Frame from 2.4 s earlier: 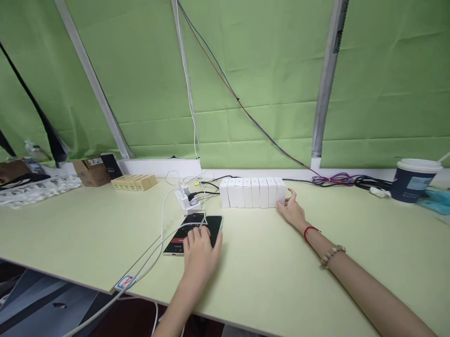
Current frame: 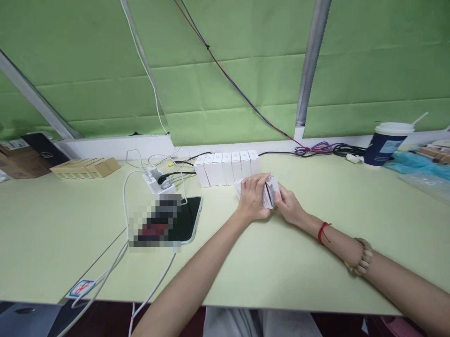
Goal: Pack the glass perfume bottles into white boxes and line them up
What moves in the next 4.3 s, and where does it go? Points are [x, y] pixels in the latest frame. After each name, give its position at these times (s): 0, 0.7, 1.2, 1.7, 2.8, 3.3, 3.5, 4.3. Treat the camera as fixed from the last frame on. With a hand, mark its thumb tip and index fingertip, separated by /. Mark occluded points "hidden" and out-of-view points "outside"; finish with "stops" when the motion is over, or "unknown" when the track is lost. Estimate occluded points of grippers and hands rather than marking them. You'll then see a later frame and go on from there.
white perfume box with printed label: [263, 192] [260, 185] [259, 184] [252, 189] [251, 190] [243, 190] [240, 190] [238, 194]
small clear perfume cap: hidden hidden hidden hidden [277, 184] [290, 181] [298, 180] [282, 182]
left hand: [270, 203]/[270, 175] [265, 195]/[264, 181] [264, 197]/[266, 168] [262, 200]/[270, 174] [261, 201]/[269, 179] [256, 199]/[262, 179] [254, 200]/[260, 180] [277, 204]/[274, 182]
right hand: [272, 193]/[266, 189] [268, 196]/[265, 197] [270, 191]/[266, 189] [268, 195]/[268, 186] [274, 189]/[270, 185] [287, 178]/[283, 182] [291, 176]/[287, 180] [277, 181]/[276, 187]

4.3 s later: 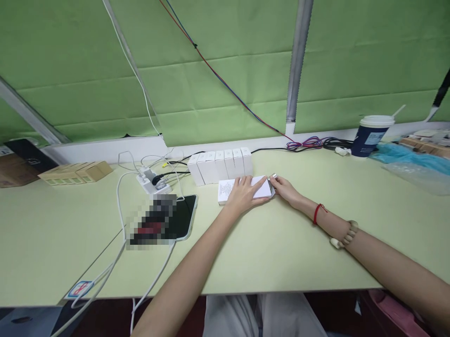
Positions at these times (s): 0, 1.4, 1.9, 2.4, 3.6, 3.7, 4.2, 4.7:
white perfume box with printed label: [231, 190] [222, 189] stops
white cardboard insert: [261, 187] [244, 180] stops
small clear perfume cap: [274, 177] [269, 179] [269, 179] [268, 176] [281, 170] [280, 174] [290, 171] [296, 171]
left hand: [269, 198]/[266, 177] [275, 200]/[267, 188] [274, 198]/[268, 187] [274, 198]/[266, 189] stops
right hand: [269, 176]/[268, 183] [263, 183]/[268, 189] [265, 183]/[263, 170] [270, 179]/[264, 169] [275, 171]/[279, 167] [279, 171]/[283, 171] [284, 174]/[289, 168] [290, 176]/[293, 168]

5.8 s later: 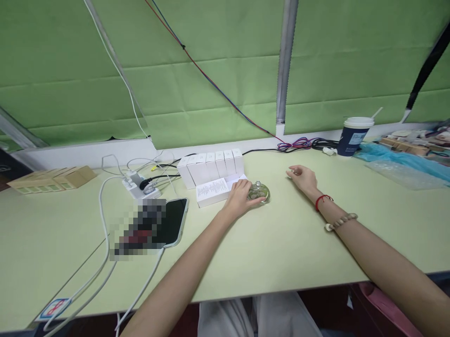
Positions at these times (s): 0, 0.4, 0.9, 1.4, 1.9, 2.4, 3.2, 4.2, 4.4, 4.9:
small clear perfume cap: [290, 171] [281, 164] [267, 173] [265, 175] [263, 177] [261, 178] [273, 179] [277, 165] [282, 165] [282, 165]
left hand: [264, 198]/[254, 193] [260, 192]/[255, 176] [266, 191]/[269, 177] [265, 190]/[265, 172] [263, 190]/[265, 180] [264, 188]/[262, 182] [250, 182]/[252, 177] [263, 193]/[259, 189] [262, 195]/[258, 192] unknown
right hand: [288, 173]/[289, 171] [282, 158]/[282, 164] [270, 165]/[265, 171] [267, 171]/[264, 173] [267, 170]/[260, 175] [263, 177]/[261, 178] [271, 180]/[268, 177] [275, 163]/[273, 158] [259, 160]/[255, 155] [245, 157]/[244, 156]

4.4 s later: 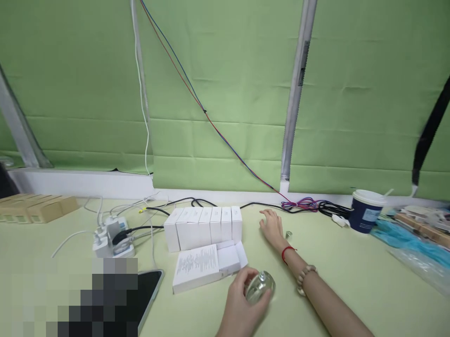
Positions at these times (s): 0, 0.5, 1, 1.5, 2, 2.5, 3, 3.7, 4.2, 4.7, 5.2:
white perfume box with printed label: [196, 267] [196, 267] [196, 267] [196, 267] [196, 267] [196, 267] [209, 271] [243, 282] [241, 277] [239, 268] [240, 265]
white cardboard insert: [231, 257] [231, 257] [231, 257] [231, 257] [231, 257] [231, 257] [252, 264] [289, 287] [284, 289] [281, 285] [294, 267]
round glass perfume bottle: [259, 287] [262, 284] [264, 282] [298, 270] [280, 244] stops
tiny silver spray nozzle: hidden hidden hidden [314, 253] [309, 259] [313, 257] [307, 259] [320, 261] stops
right hand: [265, 221]/[261, 213] [249, 212]/[249, 209] [267, 255]/[263, 253] [317, 251]/[311, 256] [311, 258]/[309, 257] [316, 262]/[312, 254] [312, 265]/[307, 261] [298, 289]/[295, 281] [292, 293]/[285, 284] [291, 289]/[283, 283] [319, 267]/[309, 264]

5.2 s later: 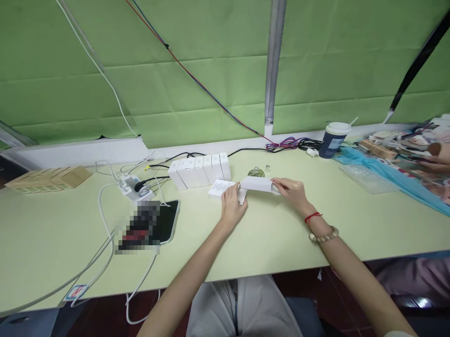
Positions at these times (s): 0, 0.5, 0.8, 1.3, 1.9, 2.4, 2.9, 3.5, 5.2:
white perfume box with printed label: [224, 190] [225, 190] [224, 190] [232, 192] [233, 192] [240, 196] [241, 201] [246, 194] [296, 171]
white cardboard insert: [259, 185] [286, 175] [297, 171] [307, 171] [311, 173] stops
left hand: [243, 200]/[242, 185] [244, 199]/[246, 189] [244, 200]/[246, 190] [250, 203]/[252, 195] [231, 192]/[227, 184] [228, 190]/[229, 186] [222, 188]/[221, 184] [229, 190]/[230, 189] [237, 194]/[239, 190]

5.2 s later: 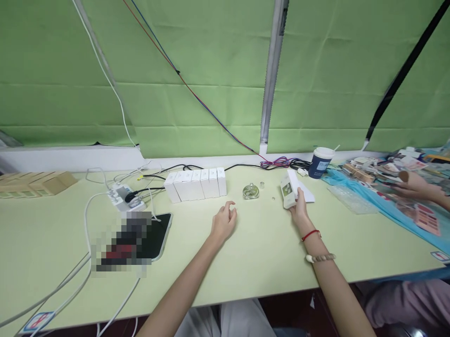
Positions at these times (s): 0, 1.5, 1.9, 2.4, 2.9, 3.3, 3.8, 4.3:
right hand: [299, 189]/[292, 188] [296, 193]/[294, 195] [295, 196]/[300, 198] [302, 196]/[309, 196] [270, 205]/[268, 200] [262, 201]/[263, 193] [259, 199]/[260, 186] [260, 195]/[259, 188]

